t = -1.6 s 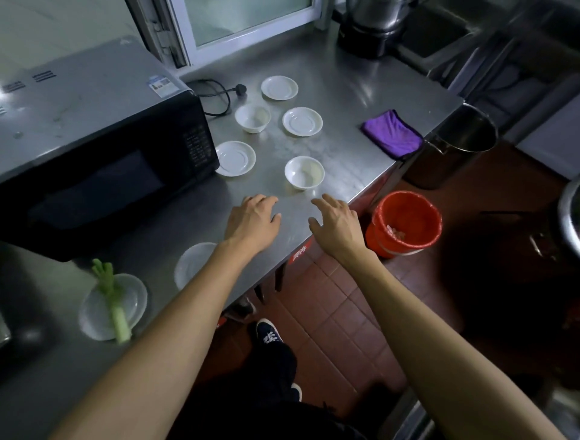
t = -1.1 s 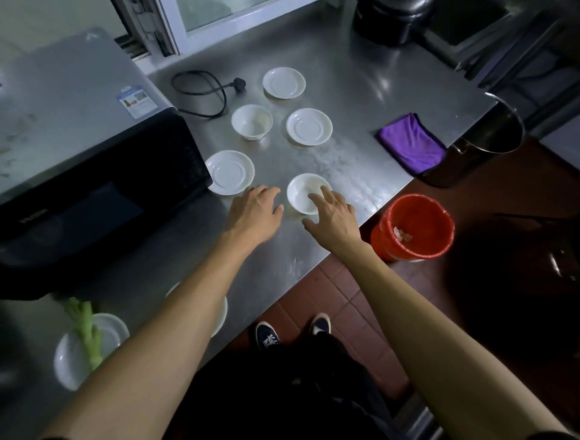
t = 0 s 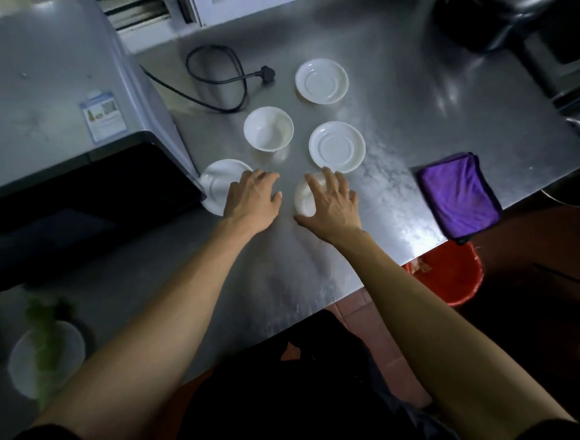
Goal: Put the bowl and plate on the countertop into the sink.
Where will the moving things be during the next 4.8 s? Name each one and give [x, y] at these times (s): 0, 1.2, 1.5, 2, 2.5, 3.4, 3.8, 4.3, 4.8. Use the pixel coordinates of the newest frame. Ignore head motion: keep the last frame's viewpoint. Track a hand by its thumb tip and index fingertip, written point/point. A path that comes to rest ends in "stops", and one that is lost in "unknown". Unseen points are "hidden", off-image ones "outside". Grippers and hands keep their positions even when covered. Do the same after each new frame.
small white bowl: [316, 196] [323, 126] [321, 120] [323, 128] [288, 200] [37, 358] outside outside outside
small white bowl: [268, 130] [271, 130] [272, 128] [266, 141] [219, 223] outside outside outside outside
left hand: [278, 192]/[273, 176] [295, 142]/[280, 106] [295, 139]/[280, 104] [292, 154]/[274, 110] [250, 240]/[228, 192] [37, 423]/outside outside outside outside
right hand: [295, 218]/[309, 175] [305, 143]/[314, 106] [304, 138]/[313, 101] [305, 150]/[311, 105] [267, 225]/[270, 174] [50, 393]/[1, 346] outside outside outside

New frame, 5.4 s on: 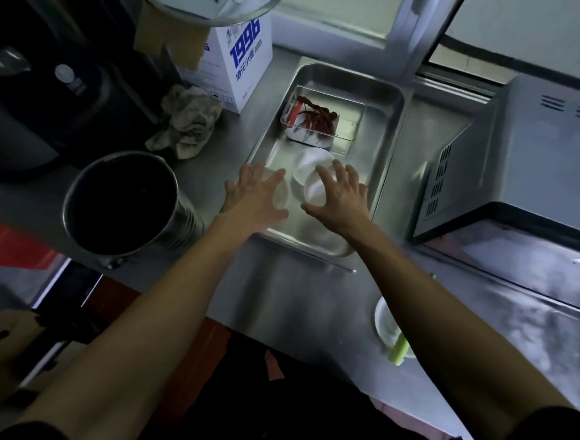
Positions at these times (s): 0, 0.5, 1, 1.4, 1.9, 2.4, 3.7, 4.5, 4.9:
small white bowl: [326, 188] [316, 163] [313, 161] [312, 164] [318, 162] hidden hidden hidden hidden
small white bowl: [266, 191] [267, 164] [272, 159] [273, 159] [297, 154] [318, 162] [314, 168] stops
left hand: [286, 210]/[282, 167] [283, 180]/[282, 141] [289, 173]/[286, 136] [292, 175]/[288, 137] [314, 175]/[317, 133] [331, 181]/[336, 141] [319, 188]/[317, 156] [353, 296]/[365, 264] [400, 364]/[416, 331]
right hand: [304, 205]/[320, 168] [295, 177]/[314, 144] [293, 174]/[310, 143] [291, 180]/[309, 147] [322, 178]/[341, 144] [342, 177]/[357, 151] [338, 191]/[350, 165] [374, 319]/[405, 297] [419, 392]/[457, 376]

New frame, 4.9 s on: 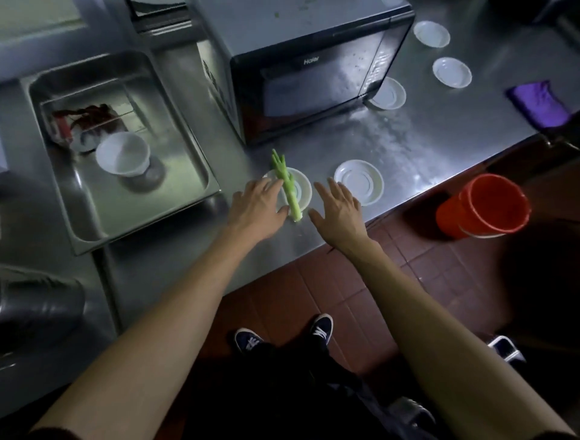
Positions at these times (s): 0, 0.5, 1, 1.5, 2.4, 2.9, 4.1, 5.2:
green celery stalk: [287, 185] [287, 185] [287, 185] [285, 178] [291, 176] [300, 176] [248, 168] [157, 153]
small white plate: [287, 190] [287, 190] [287, 190] [287, 190] [285, 189] [295, 190] [233, 189] [142, 179]
left hand: [287, 207]/[279, 182] [308, 214]/[299, 195] [285, 202]/[278, 187] [272, 203]/[264, 192] [273, 197]/[269, 182] [272, 196]/[275, 180] [202, 207]/[201, 186] [115, 199]/[115, 180]
right hand: [310, 210]/[319, 181] [327, 216]/[332, 187] [303, 207]/[306, 183] [284, 200]/[285, 175] [301, 194]/[290, 171] [309, 196]/[299, 173] [267, 190]/[249, 164] [173, 171]/[157, 149]

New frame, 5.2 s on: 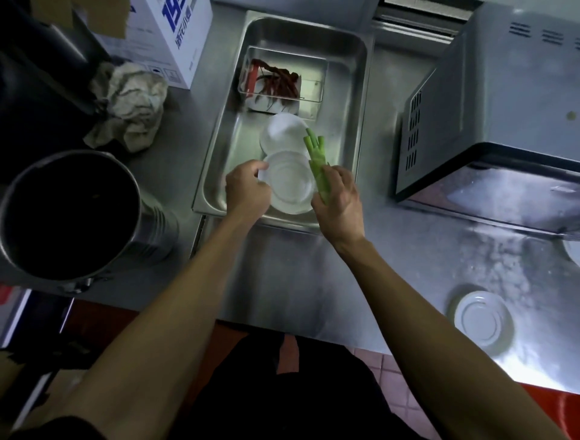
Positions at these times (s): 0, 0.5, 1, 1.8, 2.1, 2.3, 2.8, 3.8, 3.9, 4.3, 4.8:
green celery stalk: [320, 171] [328, 165] [326, 160] [325, 164] [321, 165] [311, 171] [305, 174] [280, 180] stops
small white plate: [288, 182] [302, 173] [303, 179] [300, 185] [293, 176] [294, 185] [288, 186] stops
left hand: [255, 185]/[265, 166] [273, 181]/[274, 163] [274, 183]/[277, 168] [269, 192]/[276, 175] [264, 185]/[269, 168] [268, 191]/[273, 174] [262, 195]/[263, 179] [264, 191]/[257, 188] [264, 193]/[258, 188] [266, 191]/[259, 185] [268, 193]/[262, 185]
right hand: [321, 197]/[323, 167] [333, 190]/[334, 162] [330, 183]/[334, 157] [329, 186]/[333, 162] [325, 188]/[329, 163] [320, 193]/[318, 167] [319, 194]/[313, 167] [301, 197]/[286, 176] [299, 197]/[284, 176] stops

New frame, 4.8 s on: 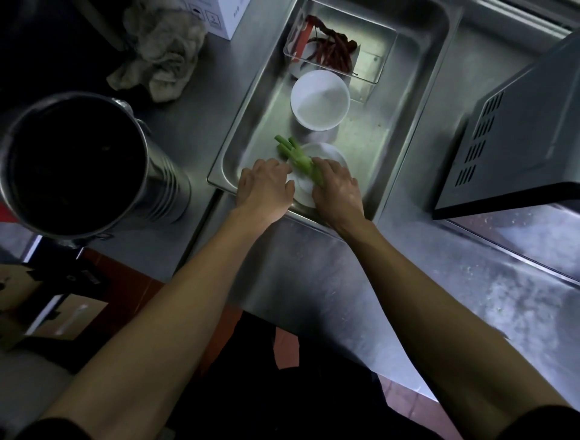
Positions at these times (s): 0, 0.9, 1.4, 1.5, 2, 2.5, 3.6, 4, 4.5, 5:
small white plate: [493, 367] [493, 367] [493, 367] [493, 367] [493, 367] [493, 367] [490, 368] [484, 362] [526, 370] [576, 351]
left hand: [291, 178]/[287, 168] [348, 195]/[349, 179] [467, 327]/[469, 307] [488, 357]/[491, 337] [504, 396]/[507, 375] [485, 378]/[501, 351] [493, 416]/[539, 372] [494, 414]/[534, 359] [539, 428]/outside outside
right hand: [324, 185]/[317, 161] [382, 225]/[389, 200] [498, 367]/[514, 345] [519, 400]/[535, 376] outside/[549, 419] [509, 413]/[530, 394] [545, 433]/[557, 410] [547, 419]/[561, 393] outside outside

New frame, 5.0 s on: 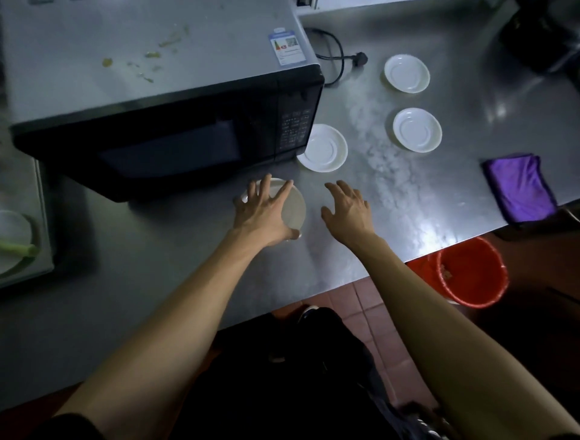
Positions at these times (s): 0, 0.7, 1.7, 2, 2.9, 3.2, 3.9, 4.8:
small white plate: [274, 209] [299, 194] [298, 190] [295, 189] [262, 217] [192, 267] [3, 368] outside
small white plate: [322, 148] [322, 148] [335, 153] [334, 152] [315, 186] [253, 220] [94, 291] outside
left hand: [301, 237]/[288, 180] [330, 213]/[307, 168] [329, 204]/[303, 163] [326, 204]/[300, 162] [296, 230]/[262, 187] [232, 276]/[187, 234] [60, 368]/outside outside
right hand: [324, 207]/[330, 182] [335, 180]/[331, 168] [320, 180]/[322, 139] [317, 179]/[316, 139] [302, 216]/[297, 167] [240, 256]/[232, 200] [76, 345]/[47, 280] outside

